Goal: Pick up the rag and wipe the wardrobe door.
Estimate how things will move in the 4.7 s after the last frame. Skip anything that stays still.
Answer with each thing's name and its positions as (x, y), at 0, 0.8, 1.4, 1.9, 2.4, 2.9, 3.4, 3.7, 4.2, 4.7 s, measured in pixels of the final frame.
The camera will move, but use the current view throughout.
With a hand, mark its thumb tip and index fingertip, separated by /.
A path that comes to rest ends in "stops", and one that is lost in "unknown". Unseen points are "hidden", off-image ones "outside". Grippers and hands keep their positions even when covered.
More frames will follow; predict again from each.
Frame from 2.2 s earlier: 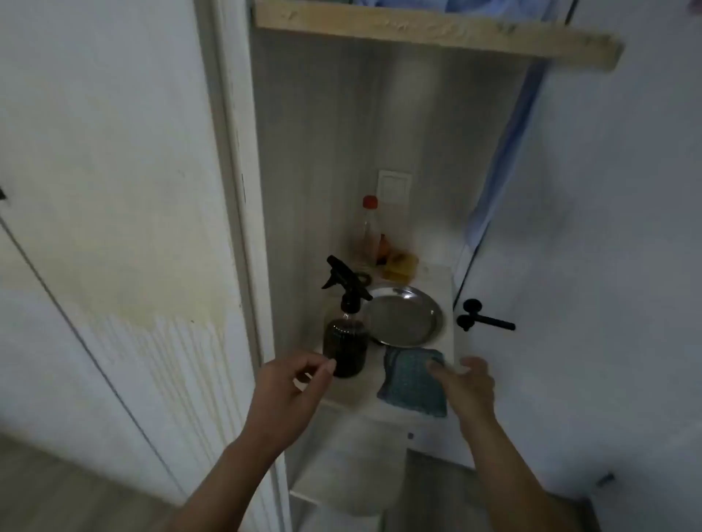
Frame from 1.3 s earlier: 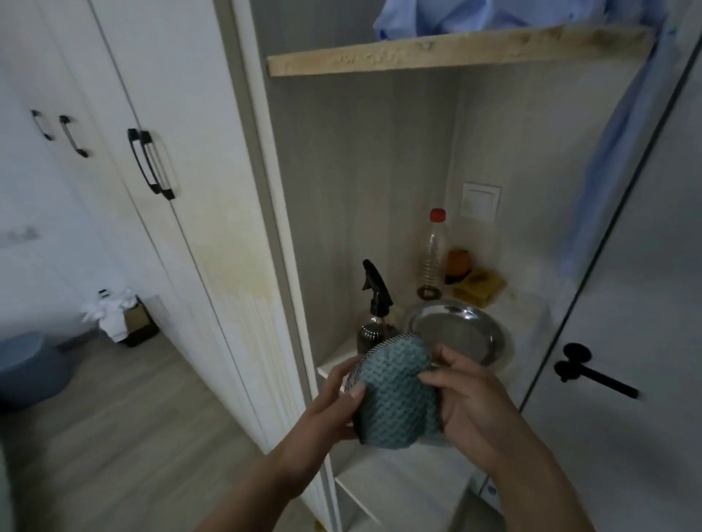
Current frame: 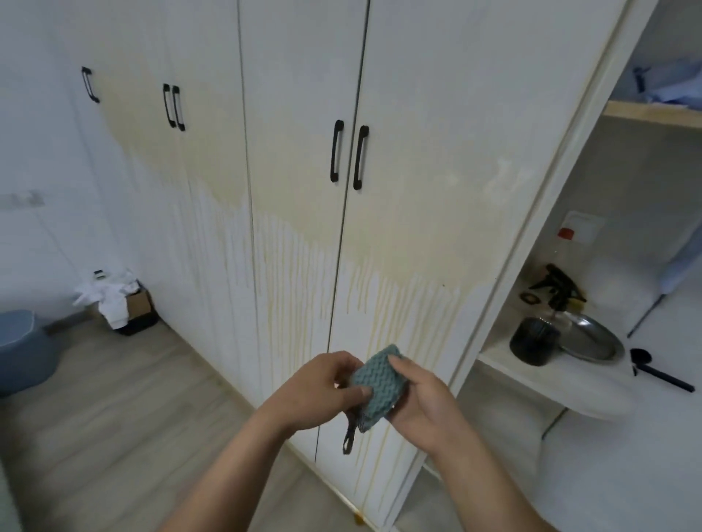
teal textured cleaning rag: (378, 387) (445, 345) (478, 293) (396, 246) (375, 57) (373, 130) (361, 187) (362, 185) (388, 138) (386, 171)
left hand: (372, 385)/(366, 379) (443, 336)/(437, 335) (480, 293)/(476, 292) (381, 238)/(379, 237) (311, 102)/(313, 91) (306, 126)/(312, 80) (304, 129)/(313, 84) (314, 128)/(313, 85) (330, 163)/(320, 109) (331, 166)/(321, 111)
right hand: (382, 359)/(370, 359) (455, 322)/(445, 321) (478, 279)/(474, 276) (388, 229)/(386, 225) (370, 59)/(370, 47) (354, 137)/(360, 128) (354, 189)/(352, 187) (354, 183)/(355, 183) (381, 138)/(384, 128) (376, 168)/(380, 164)

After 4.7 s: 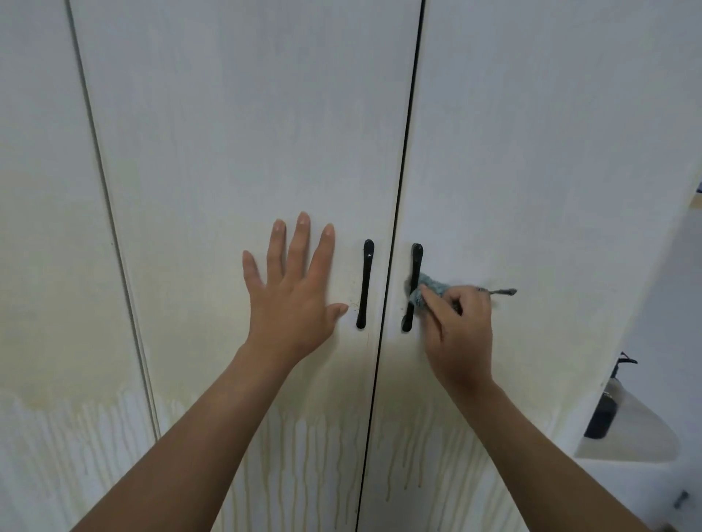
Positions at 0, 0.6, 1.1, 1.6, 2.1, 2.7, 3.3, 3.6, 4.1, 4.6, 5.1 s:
teal textured cleaning rag: (428, 291) (389, 310) (387, 329) (395, 272) (419, 335) (393, 368) (503, 229) (479, 288) (501, 300) (543, 304) (533, 322)
left hand: (347, 305)/(321, 228) (347, 303)/(319, 227) (348, 304)/(320, 227) (348, 305)/(320, 228) (349, 304)/(321, 227) (349, 293)/(321, 227) (417, 322)/(420, 225) (422, 322)/(424, 224) (416, 325)/(384, 257) (389, 336)/(341, 286) (382, 337)/(338, 289)
right hand: (434, 296)/(434, 288) (403, 317)/(402, 311) (401, 329)/(401, 327) (400, 263)/(409, 271) (429, 342)/(424, 333) (406, 367)/(401, 361) (521, 240)/(512, 223) (508, 287)/(491, 276) (533, 299)/(519, 282) (554, 311)/(543, 302) (547, 327)/(539, 321)

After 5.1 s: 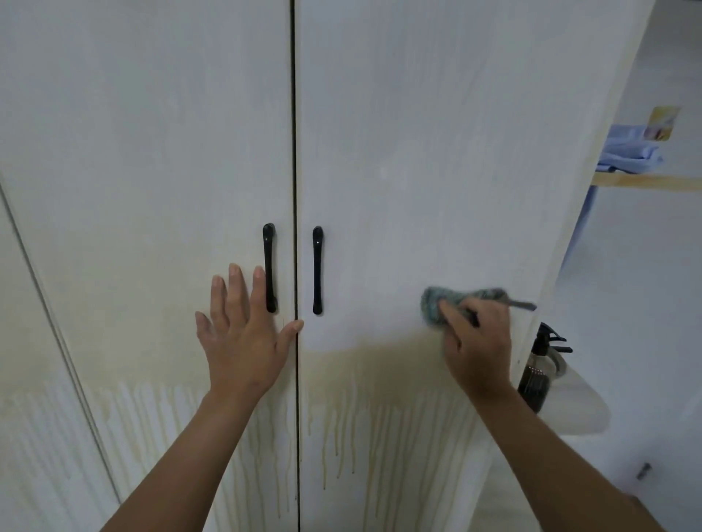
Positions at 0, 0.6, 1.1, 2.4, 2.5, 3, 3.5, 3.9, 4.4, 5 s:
teal textured cleaning rag: (445, 303) (495, 271) (502, 307) (512, 383) (532, 340) (462, 347) (480, 377) (483, 372) (470, 399) (456, 373)
left hand: (297, 321)/(252, 274) (298, 320)/(251, 273) (300, 320)/(253, 270) (300, 319)/(251, 270) (299, 320)/(250, 272) (300, 320)/(252, 270) (306, 383)/(257, 324) (291, 403)/(256, 327) stops
right hand: (457, 307)/(452, 301) (513, 279)/(502, 272) (520, 320)/(507, 314) (517, 401)/(511, 386) (539, 356)/(533, 343) (473, 350)/(467, 342) (495, 384)/(485, 374) (506, 373)/(496, 367) (489, 397)/(482, 392) (477, 374)/(466, 369)

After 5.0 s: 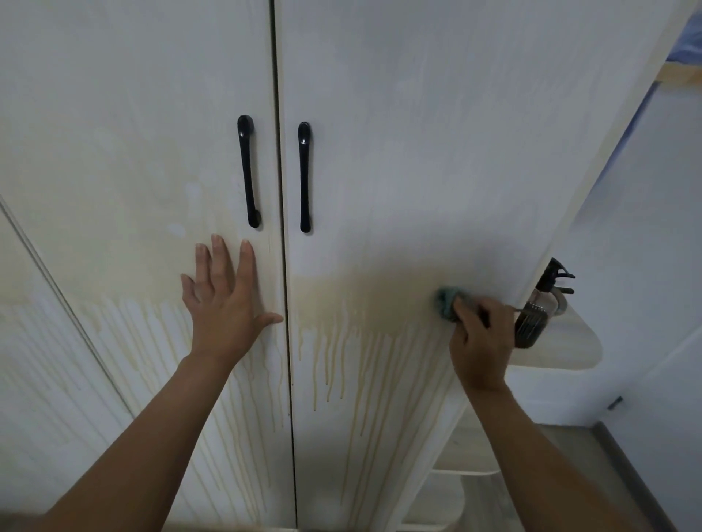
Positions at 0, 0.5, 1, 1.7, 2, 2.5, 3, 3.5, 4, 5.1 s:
teal textured cleaning rag: (453, 303) (436, 332) (453, 259) (411, 318) (413, 312) (454, 244) (418, 257) (387, 278) (376, 284) (356, 287)
right hand: (475, 305)/(464, 300) (455, 332)/(448, 327) (475, 269)/(467, 254) (434, 316)/(425, 307) (433, 305)/(428, 304) (470, 259)/(467, 232) (444, 266)/(435, 245) (414, 278)/(407, 268) (396, 287)/(393, 274) (380, 282)/(374, 276)

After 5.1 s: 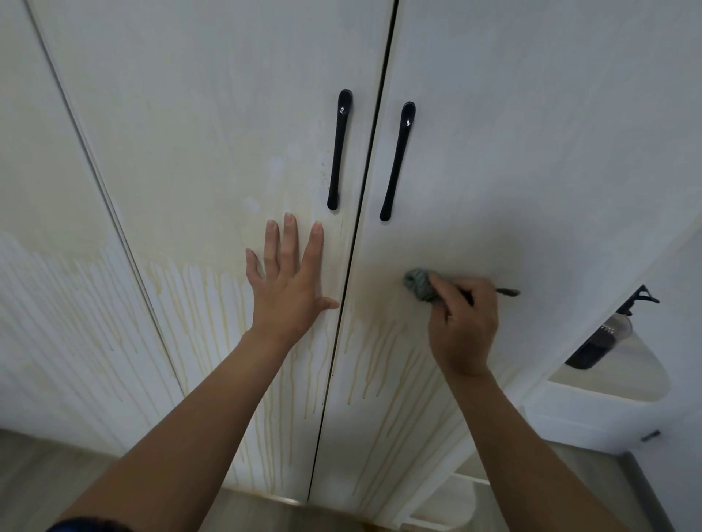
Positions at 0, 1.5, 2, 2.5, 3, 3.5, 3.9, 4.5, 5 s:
teal textured cleaning rag: (421, 284) (371, 316) (368, 303) (347, 312) (348, 327) (342, 356) (470, 350) (450, 329) (379, 374)
left hand: (338, 307)/(308, 223) (338, 310)/(308, 224) (339, 310)/(310, 225) (341, 305)/(309, 225) (339, 307)/(309, 224) (338, 306)/(309, 229) (322, 332)/(301, 261) (325, 361)/(317, 306) (322, 362)/(321, 303)
right hand: (448, 282)/(442, 275) (392, 302)/(386, 301) (393, 291)/(386, 286) (364, 298)/(359, 299) (367, 314)/(361, 314) (354, 352)/(349, 354) (474, 351)/(478, 339) (463, 334)/(460, 319) (393, 367)/(387, 365)

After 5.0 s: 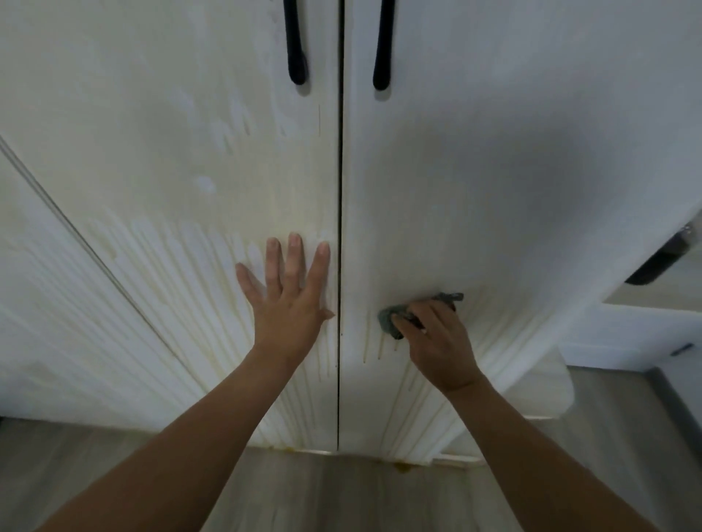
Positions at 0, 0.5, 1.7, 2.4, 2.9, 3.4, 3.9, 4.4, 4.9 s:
teal textured cleaning rag: (396, 319) (414, 323) (447, 334) (501, 323) (490, 342) (629, 237) (577, 294) (507, 382) (544, 413)
left hand: (327, 314)/(314, 242) (326, 316)/(315, 240) (326, 317)/(314, 242) (328, 317)/(312, 241) (328, 319)/(314, 241) (330, 320)/(316, 240) (333, 317)/(312, 239) (332, 317)/(314, 241) (313, 357)/(303, 305)
right hand: (412, 309)/(404, 308) (439, 317)/(427, 310) (465, 328)/(456, 330) (528, 317)/(515, 315) (518, 342)/(503, 337) (636, 245)/(626, 241) (592, 309)/(587, 297) (514, 401)/(507, 390) (550, 425)/(560, 404)

